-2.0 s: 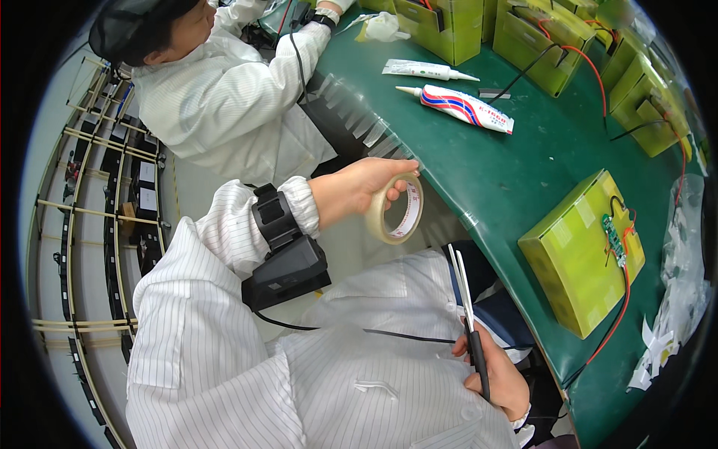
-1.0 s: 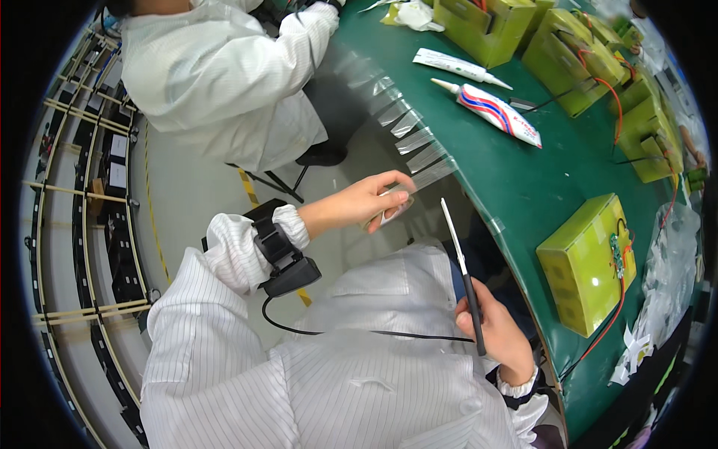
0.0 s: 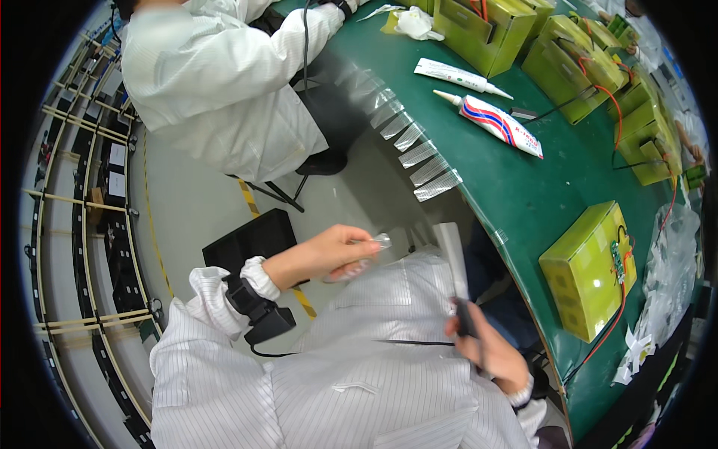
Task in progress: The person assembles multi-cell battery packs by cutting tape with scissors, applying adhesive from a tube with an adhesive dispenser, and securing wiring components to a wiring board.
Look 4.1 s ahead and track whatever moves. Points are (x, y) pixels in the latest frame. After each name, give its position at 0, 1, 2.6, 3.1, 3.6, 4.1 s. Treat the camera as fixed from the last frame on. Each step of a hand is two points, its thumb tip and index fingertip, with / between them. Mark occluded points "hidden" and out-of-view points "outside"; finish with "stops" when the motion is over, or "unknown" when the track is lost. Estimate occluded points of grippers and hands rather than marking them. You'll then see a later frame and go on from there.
roll of filament tape: (357, 264) (429, 240) (398, 249) (362, 242) (415, 220) (425, 221)
black-handled scissors: (461, 301) (507, 322) (463, 274) (516, 256) (542, 226) (550, 222)
left hand: (383, 243)/(375, 260) (461, 194)/(449, 219) (419, 230)/(423, 237) (374, 215)/(376, 222) (414, 176)/(419, 187) (419, 181)/(423, 183)
right hand: (447, 348)/(456, 299) (490, 385)/(490, 316) (454, 312)/(464, 292) (481, 301)/(513, 262) (523, 271)/(554, 238) (511, 261)/(560, 224)

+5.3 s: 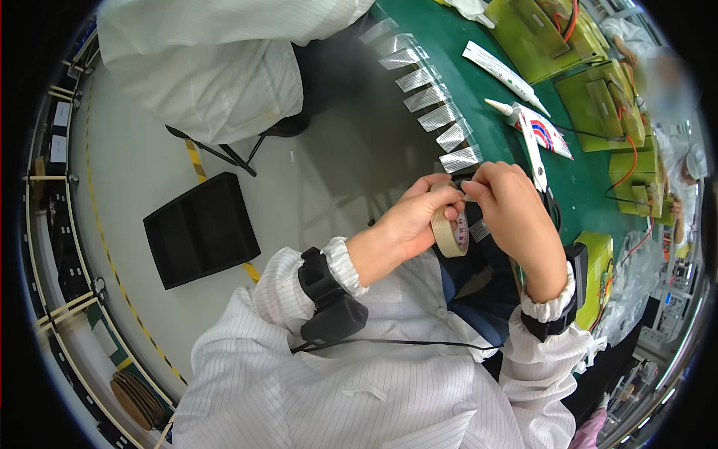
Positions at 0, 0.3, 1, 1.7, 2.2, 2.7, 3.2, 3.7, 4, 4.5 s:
roll of filament tape: (451, 228) (449, 224) (394, 208) (415, 175) (417, 172) (421, 166) (422, 175) (422, 201) (380, 181) (398, 163)
strip of filament tape: (463, 189) (469, 191) (479, 196) (476, 196) (483, 188) (484, 191) (484, 187) (482, 196) (473, 197) (480, 196)
left hand: (458, 193)/(451, 177) (460, 193)/(451, 174) (431, 211)/(404, 182) (462, 199)/(444, 177) (469, 196)/(445, 177) (473, 195)/(454, 179) (472, 189)/(452, 176) (463, 206)/(433, 194) (453, 205)/(407, 185) (465, 181)/(435, 163)
right hand: (475, 187)/(482, 189) (477, 188)/(484, 192) (479, 186)/(485, 196) (482, 186)/(492, 194) (489, 174)/(494, 193) (485, 176)/(494, 194) (492, 178)/(495, 192) (503, 160)/(502, 180) (512, 149)/(498, 188) (501, 205)/(498, 198)

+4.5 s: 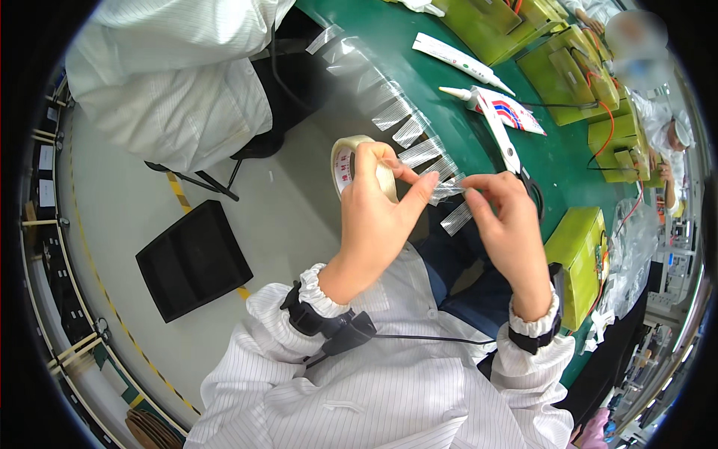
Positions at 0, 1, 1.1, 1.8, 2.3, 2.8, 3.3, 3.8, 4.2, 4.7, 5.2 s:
roll of filament tape: (357, 168) (325, 194) (329, 195) (346, 215) (420, 281) (433, 317) (413, 295) (430, 256) (425, 247) (423, 248) (424, 254)
black-handled scissors: (514, 163) (514, 163) (514, 163) (514, 163) (514, 163) (514, 163) (514, 163) (514, 163) (513, 167) (520, 201) (507, 288)
strip of filament tape: hidden hidden hidden hidden hidden hidden (466, 279) (462, 233) (467, 226) stops
left hand: (429, 176)/(395, 163) (392, 205)/(361, 198) (400, 213)/(371, 211) (396, 243)/(393, 250) (435, 305)/(437, 286) (449, 330)/(449, 301) (442, 297)/(437, 283) (453, 249)/(448, 247) (446, 243)/(440, 242) (448, 245)/(440, 248) (449, 252)/(441, 249)
right hand: (472, 195)/(468, 188) (499, 214)/(497, 192) (500, 217)/(498, 196) (489, 260)/(490, 247) (451, 291)/(464, 278) (470, 308)/(479, 309) (487, 260)/(492, 254) (482, 211)/(491, 206) (505, 198)/(531, 176) (516, 252)/(541, 219) (494, 330)/(517, 298)

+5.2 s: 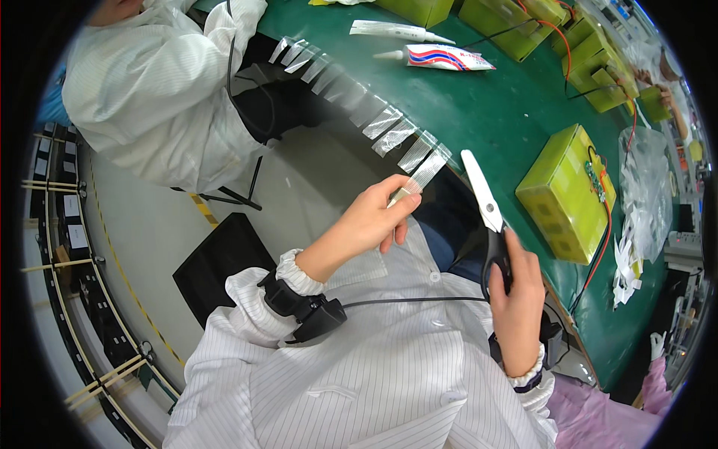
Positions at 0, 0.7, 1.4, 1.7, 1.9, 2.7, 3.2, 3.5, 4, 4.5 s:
roll of filament tape: (399, 201) (373, 241) (325, 273) (404, 244) (439, 220) (409, 221) (416, 226) (407, 227) (359, 275) (538, 81)
black-handled scissors: (494, 222) (467, 239) (460, 242) (500, 288) (536, 279) (518, 288) (501, 263) (485, 245) (456, 293) (628, 320)
left hand: (420, 193)/(419, 195) (405, 193)/(405, 213) (355, 236)/(350, 253) (423, 201)/(424, 225) (461, 163)/(460, 191) (449, 161)/(430, 197) (425, 204)/(429, 207) (431, 206)/(429, 213) (390, 264)/(382, 269) (527, 109)/(533, 97)
right hand: (494, 273)/(510, 234) (474, 299)/(475, 244) (464, 285)/(464, 249) (522, 368)/(483, 294) (565, 352)/(510, 283) (526, 360)/(500, 285) (509, 330)/(497, 269) (497, 307)/(491, 257) (471, 330)/(466, 287) (614, 333)/(615, 314)

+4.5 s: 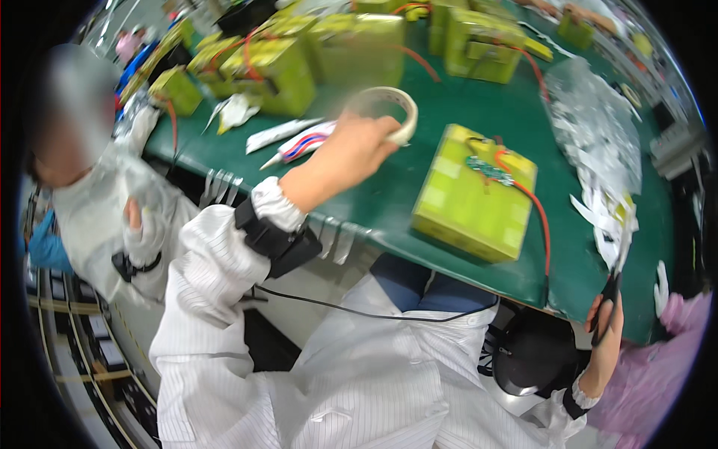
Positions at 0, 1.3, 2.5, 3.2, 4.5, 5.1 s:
roll of filament tape: (383, 116) (510, 130) stops
black-handled scissors: (615, 275) (544, 145) stops
left hand: (383, 149)/(385, 134) (139, 204)/(173, 163) (118, 258)/(174, 162) (417, 232)/(440, 212) (343, 260)/(360, 263) (292, 242)/(302, 249)

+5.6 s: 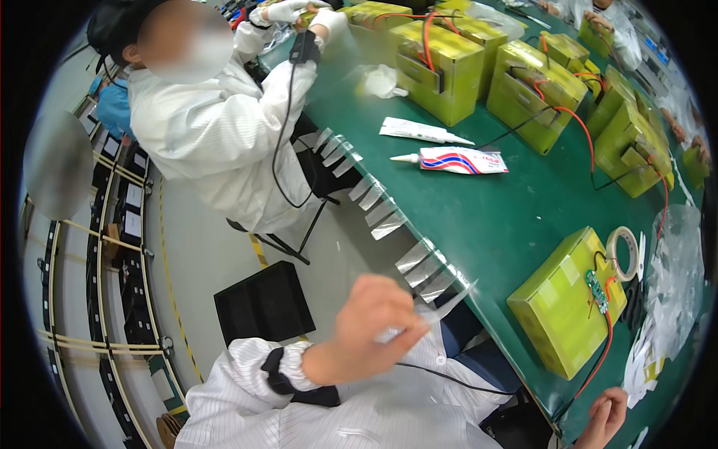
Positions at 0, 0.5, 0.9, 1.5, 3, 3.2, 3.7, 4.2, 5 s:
strip of filament tape: (432, 314) (583, 373) (632, 378) (622, 372) (621, 357) (619, 357) (621, 355) (619, 358) (596, 379)
left hand: (420, 314)/(413, 308) (520, 387)/(547, 356) (569, 288)/(586, 286) (577, 294)/(583, 290) (575, 290)/(583, 288) (576, 290)/(582, 291) (571, 291)/(577, 291) (572, 300)/(585, 297) (572, 293)/(584, 297)
right hand: (606, 396)/(606, 389) (571, 388)/(580, 375) (631, 395)/(622, 399) (624, 386)/(612, 390) (621, 374)/(610, 377) (620, 372)/(609, 376) (623, 371)/(610, 376) (622, 374)/(610, 379) (606, 410)/(605, 401)

